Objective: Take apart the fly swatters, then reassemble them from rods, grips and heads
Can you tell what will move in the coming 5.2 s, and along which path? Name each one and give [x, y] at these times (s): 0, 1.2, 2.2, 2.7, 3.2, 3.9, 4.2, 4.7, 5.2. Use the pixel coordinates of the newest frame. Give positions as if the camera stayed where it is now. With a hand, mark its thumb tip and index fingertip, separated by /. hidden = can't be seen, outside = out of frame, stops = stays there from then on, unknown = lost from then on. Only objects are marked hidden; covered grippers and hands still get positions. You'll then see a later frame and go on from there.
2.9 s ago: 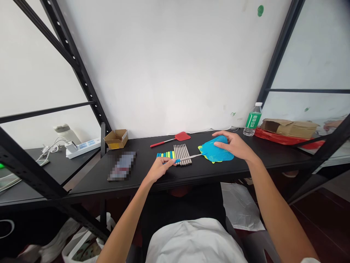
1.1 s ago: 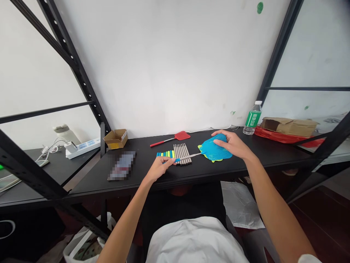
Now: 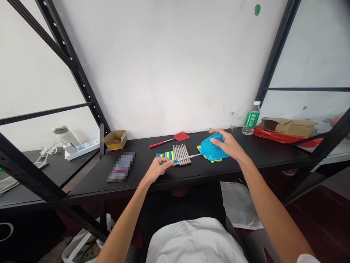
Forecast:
left hand: [174, 161]/[173, 167] [172, 160]/[172, 166] [172, 159]/[172, 161] [171, 160]/[171, 158] [171, 160]/[171, 158] [170, 158]/[168, 163] [170, 158]/[167, 163] [170, 157]/[164, 164] [170, 158]/[171, 166]

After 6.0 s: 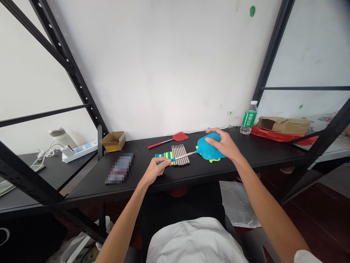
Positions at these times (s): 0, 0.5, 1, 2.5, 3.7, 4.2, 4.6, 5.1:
left hand: [170, 160]/[170, 167] [171, 161]/[171, 166] [172, 162]/[171, 165] [168, 158]/[169, 165] [169, 160]/[170, 166] [171, 161]/[170, 165] [171, 162]/[170, 164] [167, 159]/[169, 156]

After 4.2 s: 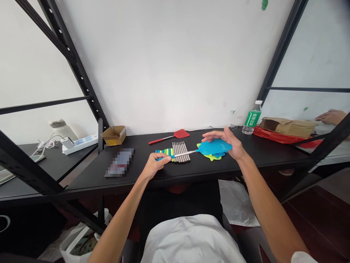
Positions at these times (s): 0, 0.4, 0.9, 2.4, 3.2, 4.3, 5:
blue fly swatter head: [214, 148] [213, 147] [214, 146] [186, 136] stops
metal rod with blue grip: [177, 156] [176, 155] [177, 154] [164, 142] stops
silver metal rod: [187, 151] [187, 151] [187, 151] [187, 151] [187, 151] [190, 145] [192, 138]
left hand: [171, 158]/[170, 162] [171, 158]/[170, 161] [168, 155]/[170, 152] [158, 144]/[158, 144] [153, 145]/[154, 144] [154, 155]/[152, 159] [154, 158]/[152, 161]
right hand: [230, 125]/[204, 137] [230, 124]/[204, 137] [232, 121]/[210, 133] [187, 155]/[185, 154] [188, 155]/[186, 155] [193, 150]/[195, 157] [195, 144]/[193, 145]

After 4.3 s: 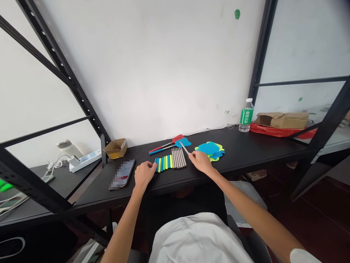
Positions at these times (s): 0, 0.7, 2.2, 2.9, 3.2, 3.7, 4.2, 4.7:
silver metal rod: [186, 150] [188, 143] [193, 145] stops
blue plastic grip: [155, 164] [152, 166] [178, 168] stops
left hand: [154, 164]/[153, 168] [154, 166]/[152, 170] [179, 169]/[182, 168] stops
right hand: [190, 154]/[193, 161] [191, 149]/[189, 150] [186, 153]/[187, 154] [186, 154]/[187, 154] [185, 154]/[186, 155] [184, 155]/[185, 156] [183, 156]/[185, 156] [182, 157]/[182, 157]

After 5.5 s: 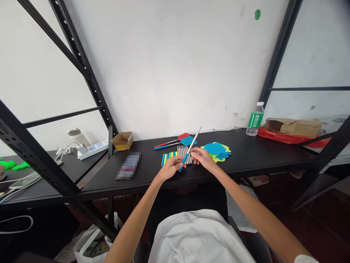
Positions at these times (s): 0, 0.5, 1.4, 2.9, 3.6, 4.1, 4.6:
silver metal rod: [194, 140] [186, 138] [183, 141] [192, 143] stops
right hand: [191, 152]/[189, 153] [187, 160]/[185, 160] [186, 164]/[185, 162] [195, 150]/[196, 131] stops

